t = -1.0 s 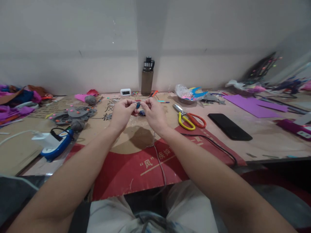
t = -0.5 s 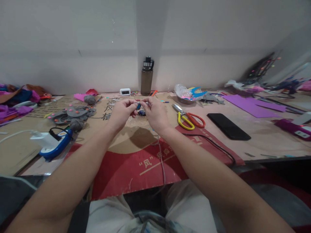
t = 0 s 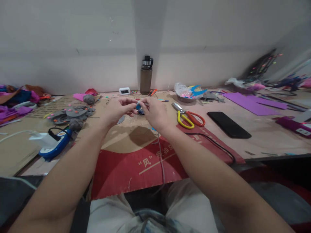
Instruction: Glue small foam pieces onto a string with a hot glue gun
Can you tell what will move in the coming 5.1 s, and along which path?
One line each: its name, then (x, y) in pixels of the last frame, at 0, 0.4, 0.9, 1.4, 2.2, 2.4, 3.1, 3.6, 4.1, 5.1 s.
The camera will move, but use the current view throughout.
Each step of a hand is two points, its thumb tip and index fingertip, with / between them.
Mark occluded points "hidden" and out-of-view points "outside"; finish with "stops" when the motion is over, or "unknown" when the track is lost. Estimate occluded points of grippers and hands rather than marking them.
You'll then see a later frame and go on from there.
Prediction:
small blue foam piece wrapped in yarn: (138, 107) (138, 108) (133, 104) (107, 94) (117, 96) stops
blue hot glue gun: (141, 112) (141, 112) (141, 112) (141, 112) (148, 108) (147, 92) (137, 97) stops
gray yarn string: (160, 149) (161, 151) (160, 148) (154, 143) (138, 146) (137, 145) (138, 145) (138, 146) (138, 146) (140, 144)
left hand: (138, 105)/(139, 104) (136, 110)/(137, 109) (131, 104)/(131, 105) (109, 93)/(108, 95) (117, 96)/(116, 97) (117, 96)/(115, 98) (119, 97)/(116, 100) stops
right hand: (141, 102)/(141, 105) (139, 105)/(139, 110) (138, 106)/(138, 108) (133, 115)/(130, 120) (149, 114)/(149, 114) (146, 106)/(144, 99) (138, 108)/(137, 101) stops

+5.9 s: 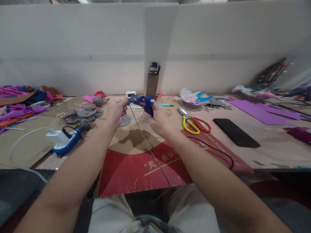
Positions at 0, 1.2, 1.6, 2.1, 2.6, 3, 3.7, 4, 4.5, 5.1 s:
small blue foam piece wrapped in yarn: (129, 101) (133, 101) (141, 104) (142, 104) (142, 105) (144, 105) (146, 107) (143, 107) (147, 108) (143, 107)
blue hot glue gun: (145, 102) (156, 116) (150, 115) stops
gray yarn string: (147, 146) (148, 147) (151, 149) (159, 149) (160, 148) (161, 148) (164, 149) stops
left hand: (130, 101)/(126, 103) (133, 101)/(132, 100) (139, 103)/(141, 101) (142, 104)/(142, 103) (143, 104)/(142, 105) (144, 105)/(143, 106) (148, 107)/(147, 108) (143, 106)/(142, 108) (147, 107)/(146, 110) (143, 106)/(143, 108)
right hand: (146, 112)/(143, 105) (158, 110)/(161, 111) (141, 106)/(145, 105) (145, 103)/(146, 109) (146, 103)/(147, 109) (148, 103)/(147, 106) (149, 105)/(149, 108) (148, 105)/(148, 104) (149, 104)/(148, 108) (148, 106)/(146, 108)

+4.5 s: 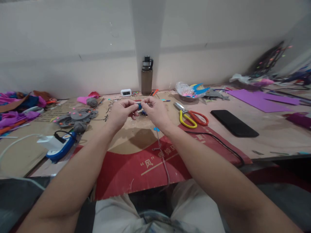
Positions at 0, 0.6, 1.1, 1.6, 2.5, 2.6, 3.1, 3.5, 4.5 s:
small blue foam piece wrapped in yarn: (139, 106) (136, 105) (116, 98) (118, 97) (119, 97) stops
blue hot glue gun: (144, 113) (144, 113) (144, 113) (150, 112) (143, 93) (141, 95) (140, 97) stops
gray yarn string: (160, 148) (162, 146) (156, 142) (148, 148) stops
left hand: (139, 105)/(139, 108) (136, 104)/(136, 107) (116, 97)/(117, 98) (117, 95)/(118, 97) (118, 97)/(118, 100) stops
right hand: (142, 102)/(141, 105) (141, 104)/(139, 106) (131, 116)/(128, 121) (152, 107)/(154, 109) (142, 106)/(140, 101) (141, 107)/(139, 103) stops

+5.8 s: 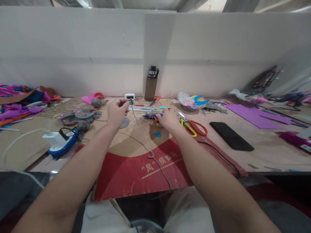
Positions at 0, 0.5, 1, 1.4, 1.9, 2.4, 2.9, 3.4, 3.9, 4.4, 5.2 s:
small blue foam piece wrapped in yarn: (131, 102) (133, 105) (137, 107) (141, 108) (143, 109) stops
gray yarn string: (150, 152) (136, 121) (142, 132) (151, 146) (155, 148) stops
left hand: (130, 102)/(130, 102) (132, 105)/(132, 104) (136, 107)/(136, 106) (139, 108)/(139, 107) (142, 109)/(142, 109) (146, 112)/(147, 108) (145, 109)/(146, 110) stops
right hand: (157, 115)/(161, 114) (137, 175)/(110, 142) (141, 140)/(135, 153) (143, 109)/(148, 110) (145, 110)/(146, 111) (148, 107)/(148, 111) (149, 107)/(149, 113) (146, 109)/(146, 116) (145, 110)/(146, 116) (145, 110)/(146, 116) (147, 110)/(148, 107)

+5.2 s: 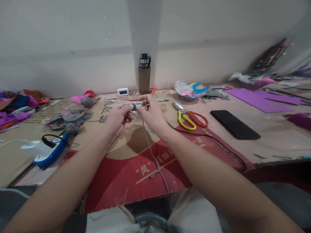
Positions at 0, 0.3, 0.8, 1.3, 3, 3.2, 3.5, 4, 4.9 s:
small blue foam piece wrapped in yarn: (134, 107) (136, 107) (135, 109) (133, 109) (119, 101) stops
blue hot glue gun: hidden hidden hidden hidden (149, 111) (151, 96) (138, 95) (134, 99) (134, 101)
gray yarn string: (151, 149) (151, 149) (153, 150) (151, 150) (142, 152) stops
left hand: (134, 106)/(134, 107) (136, 107)/(136, 107) (135, 108)/(137, 108) (133, 107)/(134, 110) (118, 99)/(118, 102) (116, 99)/(117, 102) stops
right hand: (138, 106)/(139, 103) (139, 107)/(139, 108) (139, 108)/(139, 111) (134, 111)/(137, 107) (152, 116)/(152, 116) (148, 107)/(148, 101) (138, 109)/(137, 100) (136, 111)/(134, 103) (137, 113)/(132, 103)

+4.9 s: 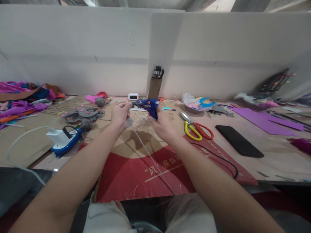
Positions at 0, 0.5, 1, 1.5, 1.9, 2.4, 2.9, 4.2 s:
small blue foam piece wrapped in yarn: (133, 104) (133, 105) (134, 104) (144, 107) (148, 109) (150, 111) (149, 112) (150, 115)
blue hot glue gun: (150, 105) (151, 105) (159, 108) hidden hidden hidden hidden hidden
gray yarn string: (149, 153) (149, 153) (149, 154) (156, 150) (169, 154) (170, 155) (171, 157) (172, 159)
left hand: (132, 102)/(131, 106) (133, 104)/(132, 107) (135, 103)/(134, 104) (142, 107)/(143, 107) (147, 109)/(147, 108) (150, 110)/(150, 109) (149, 110)/(150, 111) (153, 114)/(152, 116)
right hand: (151, 116)/(148, 107) (150, 115)/(148, 108) (157, 116)/(158, 115) (147, 112)/(152, 108) (152, 109)/(152, 112) (153, 108)/(153, 113) (152, 108)/(153, 115) (152, 111)/(151, 114)

